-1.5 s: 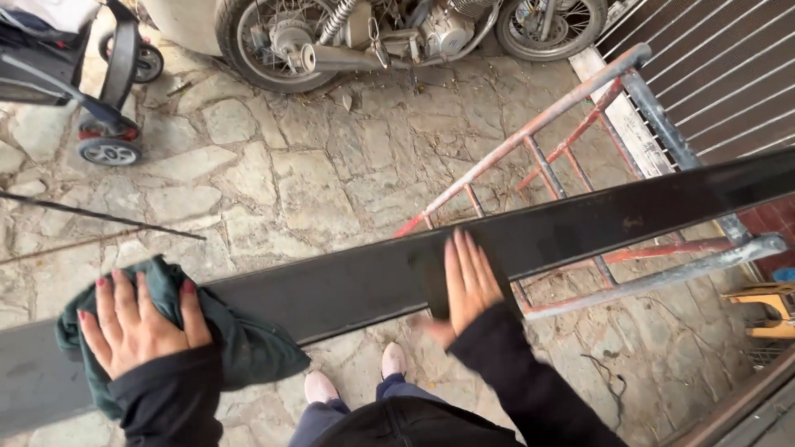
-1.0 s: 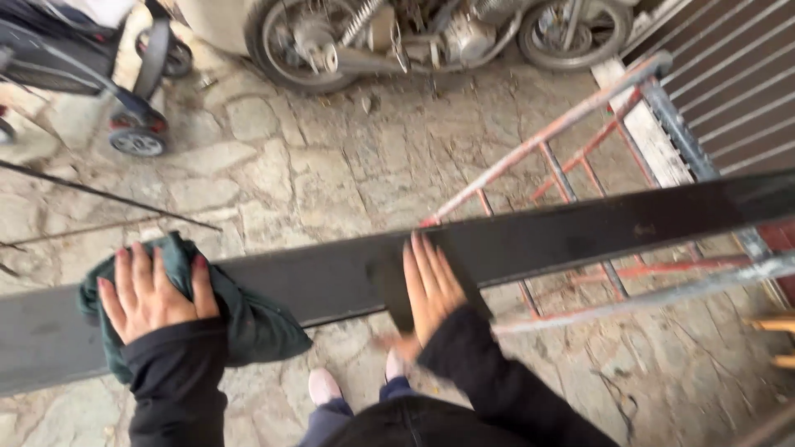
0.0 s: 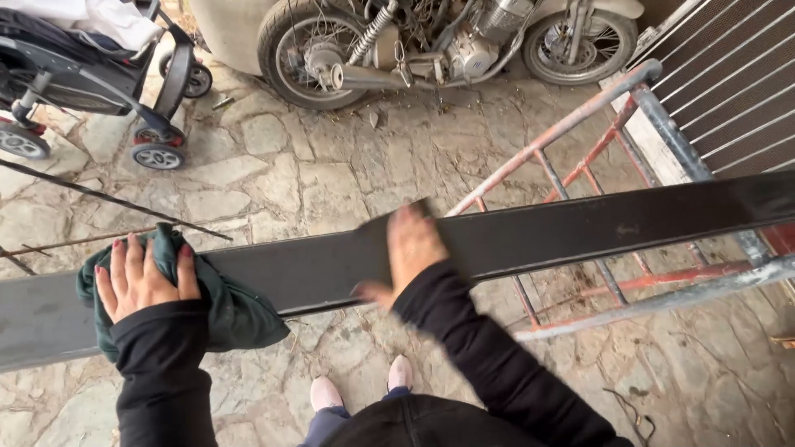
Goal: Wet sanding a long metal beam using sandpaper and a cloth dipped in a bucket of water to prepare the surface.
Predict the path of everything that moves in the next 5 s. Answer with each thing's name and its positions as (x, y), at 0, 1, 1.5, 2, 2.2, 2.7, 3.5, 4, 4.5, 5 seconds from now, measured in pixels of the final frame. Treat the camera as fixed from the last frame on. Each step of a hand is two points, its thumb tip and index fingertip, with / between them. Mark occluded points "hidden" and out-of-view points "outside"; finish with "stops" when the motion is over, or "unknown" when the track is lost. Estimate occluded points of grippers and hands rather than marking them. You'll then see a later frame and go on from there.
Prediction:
dark sandpaper sheet: (407, 248) (444, 250) (445, 287) (455, 247) (463, 279) (443, 252) (471, 280) (508, 272) (571, 258) (563, 250)
left hand: (189, 250)/(147, 239) (186, 250)/(138, 238) (186, 251)/(143, 240) (187, 251)/(142, 242) (188, 254)/(152, 244) (184, 252)/(141, 244) (182, 250)/(139, 244) (169, 253)/(127, 242) (167, 256)/(158, 247) (160, 254)/(153, 246)
right hand: (357, 291)/(398, 213) (385, 283)/(434, 213) (393, 331)/(434, 248) (401, 280)/(446, 211) (414, 328)/(452, 247) (390, 300)/(432, 220) (426, 336)/(455, 242) (473, 302)/(504, 235) (532, 282)/(572, 224) (514, 276)/(560, 223)

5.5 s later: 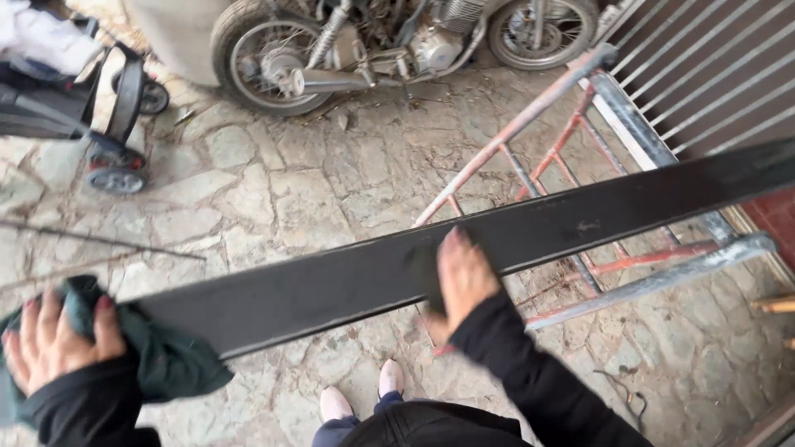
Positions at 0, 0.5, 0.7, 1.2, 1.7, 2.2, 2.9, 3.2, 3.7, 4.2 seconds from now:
dark green cloth: (117, 350) (116, 342) (121, 339) (121, 338) (126, 332) stops
dark sandpaper sheet: (455, 271) (444, 247) (380, 311) (412, 277) (353, 275) (366, 304) (361, 285) (357, 291) (375, 290) (286, 305)
left hand: (109, 302)/(66, 294) (116, 290)/(66, 287) (124, 290)/(73, 280) (125, 289)/(84, 281) (128, 284)/(84, 280) (126, 287)/(82, 281) (132, 286)/(82, 279) (131, 293)/(84, 285) (130, 289)/(85, 283) (124, 284)/(78, 279)
right hand: (411, 315)/(448, 240) (386, 274)/(435, 211) (331, 382)/(362, 274) (362, 320)/(404, 239) (301, 324)/(340, 239) (321, 361)/(355, 266) (320, 338)/(349, 249) (316, 343)/(345, 252) (335, 336)/(365, 247) (251, 386)/(262, 281)

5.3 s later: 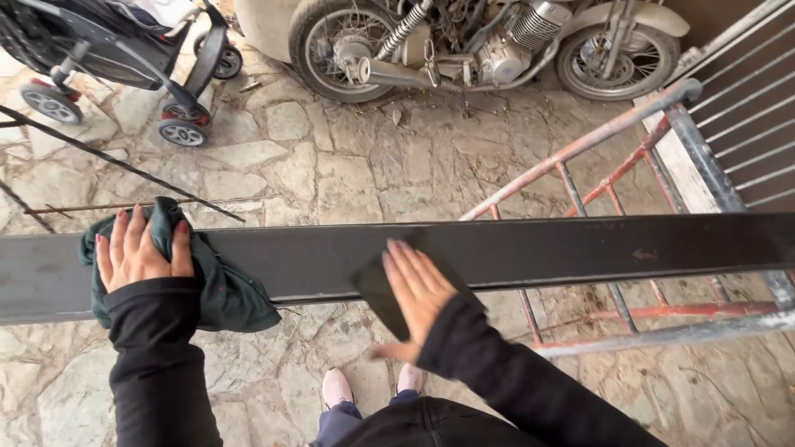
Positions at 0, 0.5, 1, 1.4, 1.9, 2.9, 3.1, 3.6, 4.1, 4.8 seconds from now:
dark green cloth: (180, 271) (179, 266) (162, 254) (498, 279) (650, 256) (634, 243) (633, 246) (632, 247) (631, 248) (624, 250)
dark sandpaper sheet: (411, 287) (432, 252) (405, 285) (384, 282) (405, 269) (552, 262) (479, 254) (550, 264) (470, 259) (428, 259)
left hand: (183, 228)/(149, 211) (183, 222)/(148, 207) (122, 242)/(88, 209) (573, 423)/(556, 268) (451, 284)/(422, 231) (606, 320)/(565, 233) (541, 307)/(487, 224) (602, 320)/(571, 230) (536, 305)/(478, 222) (497, 291)/(436, 226)
right hand: (370, 362)/(389, 255) (383, 310)/(413, 216) (396, 315)/(414, 224) (581, 284)/(503, 260) (625, 254)/(646, 229) (620, 239)/(648, 211) stops

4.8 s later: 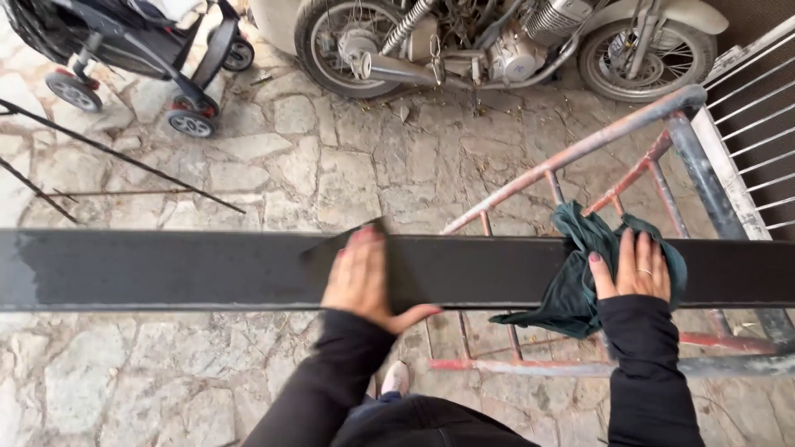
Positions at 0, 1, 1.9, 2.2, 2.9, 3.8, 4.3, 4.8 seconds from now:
dark sandpaper sheet: (365, 272) (442, 264) (470, 277) (502, 280) (474, 266) (470, 291) (337, 271) (334, 268)
left hand: (439, 311)/(376, 238) (526, 297)/(454, 218) (537, 319)/(478, 238) (569, 329)/(511, 243) (554, 293)/(480, 215) (544, 329)/(480, 249) (405, 282)/(331, 228) (421, 286)/(346, 217)
right hand: (596, 260)/(630, 232) (584, 256)/(624, 224) (571, 259)/(604, 220) (571, 257)/(605, 218) (571, 258)/(603, 220) (573, 257)/(604, 219) (574, 252)/(602, 216) (580, 254)/(607, 219)

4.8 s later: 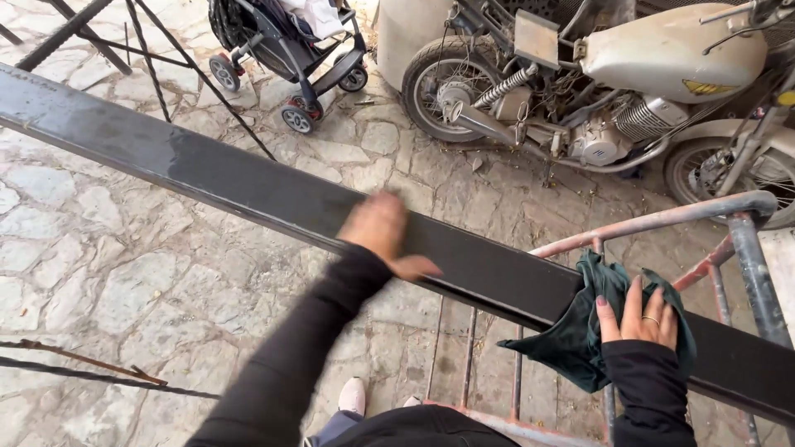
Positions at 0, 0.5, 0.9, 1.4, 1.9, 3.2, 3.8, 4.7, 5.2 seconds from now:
dark sandpaper sheet: (375, 231) (436, 292) (434, 292) (362, 219) (383, 223) (389, 267) (265, 197) (375, 237) (371, 246)
left hand: (442, 271)/(399, 196) (474, 363)/(462, 266) (474, 358)/(463, 263) (426, 249)/(376, 188) (455, 251)/(399, 182) (429, 325)/(412, 239) (325, 214)/(280, 166) (421, 278)/(393, 211) (418, 294)/(398, 219)

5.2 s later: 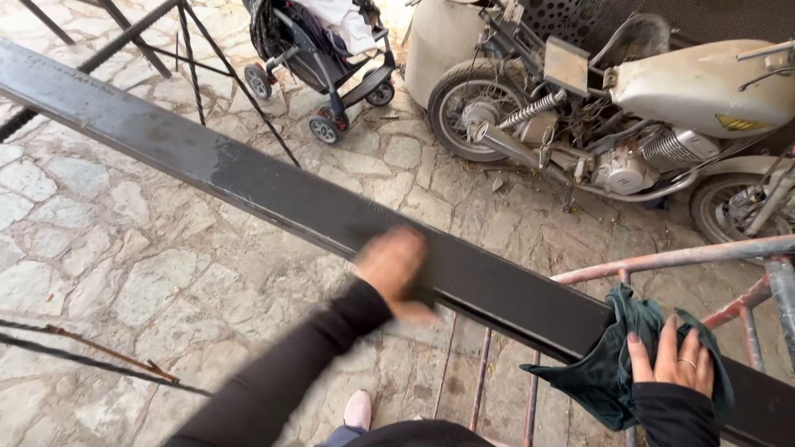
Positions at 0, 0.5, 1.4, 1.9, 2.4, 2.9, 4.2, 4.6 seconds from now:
dark sandpaper sheet: (394, 263) (298, 210) (305, 198) (398, 240) (432, 284) (387, 247) (415, 242) (369, 236)
left hand: (437, 315)/(422, 238) (362, 226)/(314, 177) (372, 214)/(320, 167) (459, 283)/(422, 208) (483, 341)/(455, 253) (437, 276)/(404, 218) (485, 273)/(429, 209) (440, 252)/(386, 209)

